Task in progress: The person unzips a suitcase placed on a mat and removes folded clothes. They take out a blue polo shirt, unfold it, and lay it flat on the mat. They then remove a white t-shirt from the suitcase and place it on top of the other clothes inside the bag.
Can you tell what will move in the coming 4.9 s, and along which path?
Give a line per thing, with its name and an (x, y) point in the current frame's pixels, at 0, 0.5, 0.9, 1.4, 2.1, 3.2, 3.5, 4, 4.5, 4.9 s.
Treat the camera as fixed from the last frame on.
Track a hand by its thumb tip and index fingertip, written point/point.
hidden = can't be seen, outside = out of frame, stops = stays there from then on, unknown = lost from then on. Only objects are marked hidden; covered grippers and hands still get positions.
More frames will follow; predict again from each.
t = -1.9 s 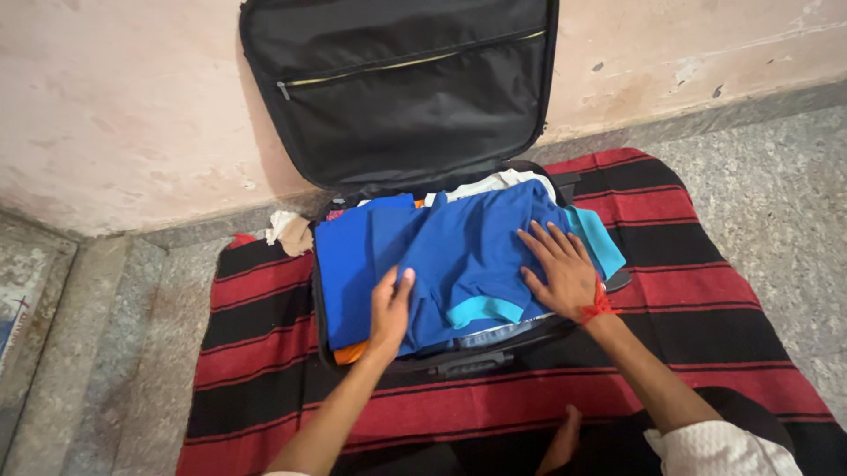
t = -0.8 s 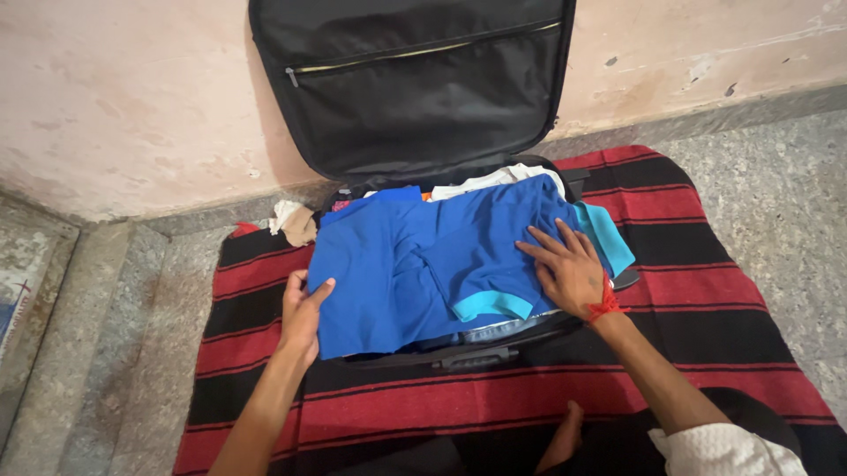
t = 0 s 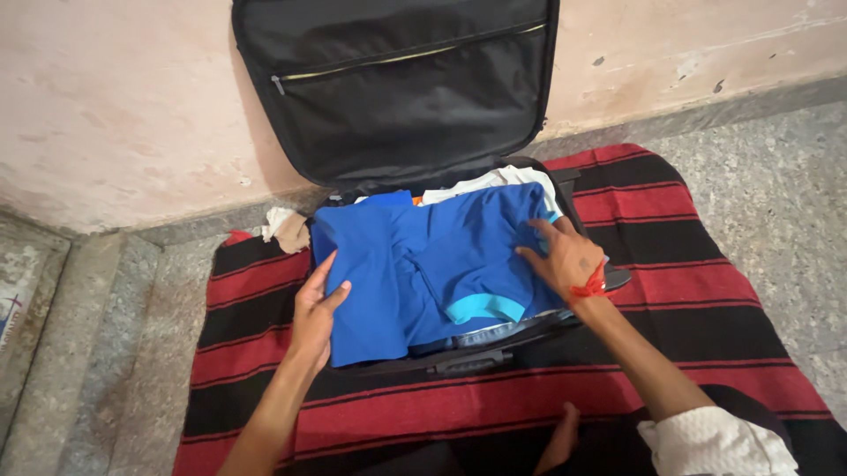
blue polo shirt with turquoise collar: (443, 268) (455, 264) (468, 265) (465, 265) (464, 262) (451, 264) (447, 265) (460, 264) stops
left hand: (350, 286)/(341, 251) (335, 283)/(325, 250) (328, 294)/(317, 267) (333, 297)/(325, 274) (346, 298)/(334, 263) (285, 279)/(284, 270) (235, 299)/(249, 284) (269, 325)/(277, 319) (306, 308)/(307, 309) (267, 328)/(271, 333)
right hand: (516, 253)/(531, 222) (573, 223)/(585, 206) (643, 213)/(658, 204) (573, 230)/(586, 195) (543, 247)/(552, 218) stops

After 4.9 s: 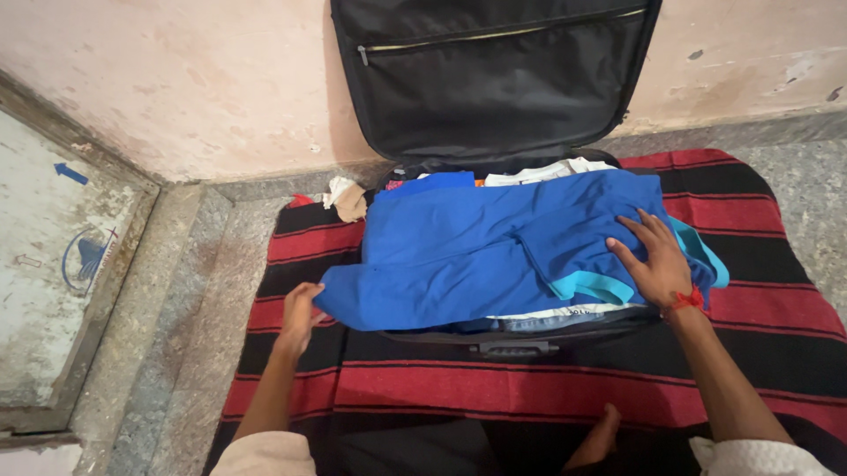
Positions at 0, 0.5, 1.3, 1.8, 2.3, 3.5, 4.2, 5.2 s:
blue polo shirt with turquoise collar: (513, 253) (514, 254) (516, 256) (522, 254) (515, 251) (514, 252) (508, 249) (509, 277)
left hand: (320, 288)/(322, 293) (342, 283)/(336, 275) (365, 283)/(362, 293) (376, 288)/(369, 292) (375, 286)/(370, 293) (356, 293)/(359, 297) (354, 316)/(360, 309) (339, 375)/(346, 361)
right hand: (608, 244)/(621, 217) (608, 245)/(618, 218) (623, 257)/(639, 228) (643, 139)/(656, 101) (616, 219)/(626, 191) (636, 223)/(639, 211) (643, 232)/(646, 228) (696, 313)/(687, 316)

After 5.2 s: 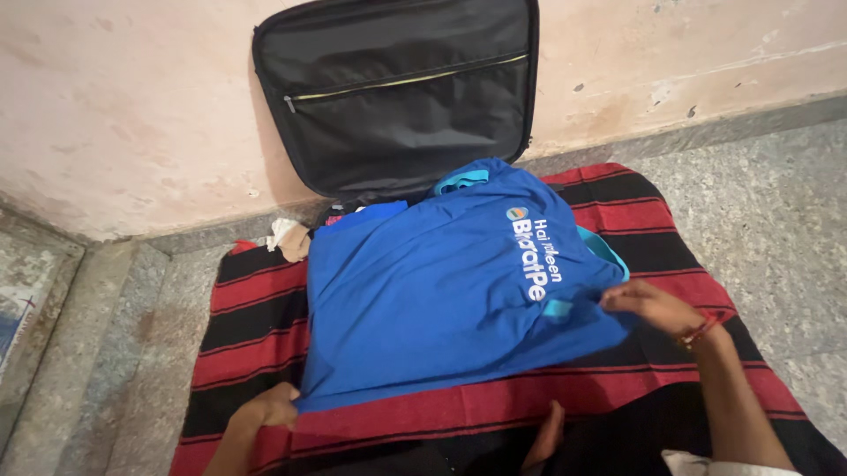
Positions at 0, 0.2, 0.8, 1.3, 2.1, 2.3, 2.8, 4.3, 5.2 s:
left hand: (293, 419)/(299, 403) (282, 434)/(287, 404) (286, 440)/(294, 438) (307, 345)/(304, 337) (326, 322)/(315, 293) (325, 318)/(317, 293) (320, 311)/(313, 296) (282, 282)/(279, 282) (286, 306)/(285, 283)
right hand: (610, 303)/(605, 307) (602, 333)/(605, 338) (597, 352)/(590, 345) (573, 333)/(593, 341) (547, 345)/(534, 324) (546, 339)/(541, 330) (546, 351)/(545, 350) (531, 337)/(522, 318) (532, 292)/(531, 284)

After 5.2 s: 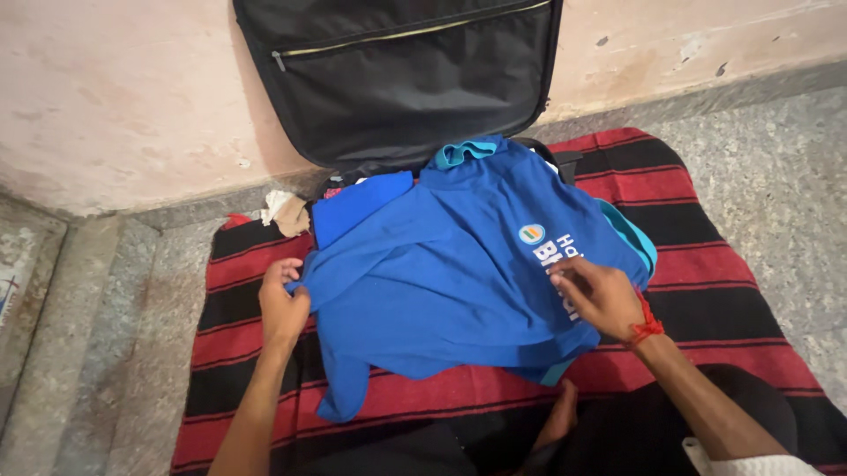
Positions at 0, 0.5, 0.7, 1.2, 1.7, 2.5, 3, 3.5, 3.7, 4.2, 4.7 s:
blue polo shirt with turquoise collar: (461, 274) (467, 281) (465, 282) (465, 281) (464, 281) (464, 276) (465, 288) (465, 286) (475, 282) (469, 299) (473, 284)
left hand: (296, 287)/(295, 263) (289, 278)/(282, 279) (287, 267)/(283, 251) (333, 300)/(313, 266) (333, 301)/(312, 267) (320, 294)/(306, 281) (316, 294)/(307, 293) (305, 286)/(293, 280) (293, 271)/(279, 272) (298, 230)/(302, 243) (362, 264)/(318, 232)
right hand: (555, 282)/(554, 272) (566, 266)/(566, 251) (563, 268)/(562, 254) (565, 269)/(562, 257) (564, 268)/(561, 255) (561, 259)/(561, 242) (496, 181)/(508, 146) (510, 190)/(521, 171) (536, 178)/(547, 156) (555, 185)/(552, 175) (570, 168)/(575, 140)

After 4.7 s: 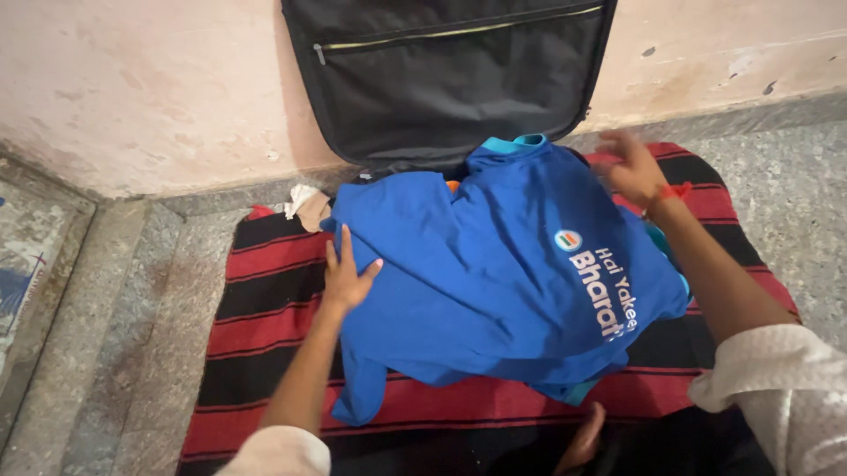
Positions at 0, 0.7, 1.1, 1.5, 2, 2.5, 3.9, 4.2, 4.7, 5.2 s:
blue polo shirt with turquoise collar: (492, 280) (488, 276) (488, 276) (489, 278) (496, 276) (477, 279) (545, 338) (547, 333) (544, 370) (556, 325)
left hand: (381, 256)/(338, 223) (371, 271)/(335, 250) (351, 273)/(337, 254) (340, 254)/(335, 245) (360, 217)/(379, 213) (302, 191)/(318, 197) (540, 351)/(544, 349) (504, 280)/(510, 294) (518, 323)/(525, 297) (441, 284)/(436, 266)
right hand: (598, 165)/(603, 137) (600, 213)/(613, 203) (601, 216)/(621, 205) (605, 228)/(622, 228) (614, 233)/(629, 236) (595, 272)/(596, 261) (532, 274)/(553, 228) (558, 270)/(559, 254) (593, 305)/(568, 284) (646, 248)/(633, 217)

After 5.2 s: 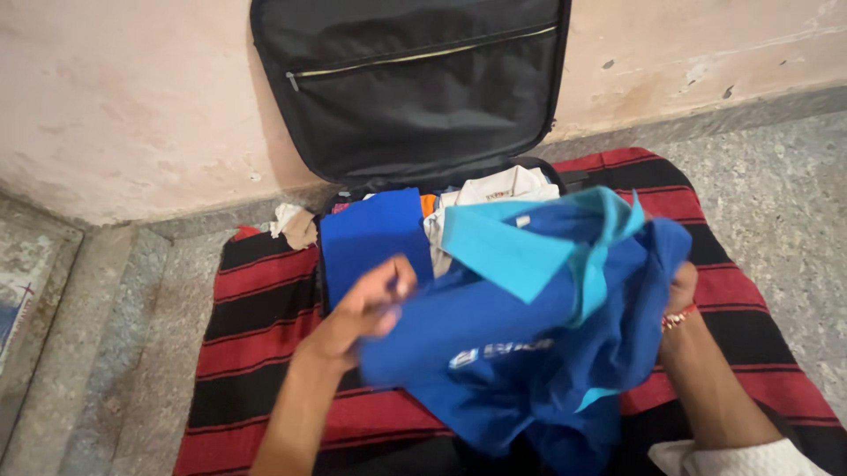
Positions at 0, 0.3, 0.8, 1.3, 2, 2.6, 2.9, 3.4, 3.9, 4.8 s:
blue polo shirt with turquoise collar: (529, 337) (477, 352) (462, 348) (479, 334) (479, 335) (482, 335) (484, 336) (476, 340) stops
left hand: (412, 305)/(407, 286) (412, 341)/(407, 330) (354, 273)/(313, 246) (415, 302)/(386, 266) (413, 300)/(389, 271) (413, 300)/(389, 271) (402, 301)/(385, 282) (412, 274)/(401, 249) (452, 295)/(450, 297) (470, 298)/(466, 290)
right hand: (614, 255)/(600, 225) (571, 257)/(568, 242) (538, 284)/(546, 265) (622, 214)/(639, 196) (577, 243)/(590, 224) (655, 226)/(669, 201) (556, 259)/(559, 248) (478, 307)/(486, 302) (468, 294)/(472, 290) (478, 291)/(475, 291)

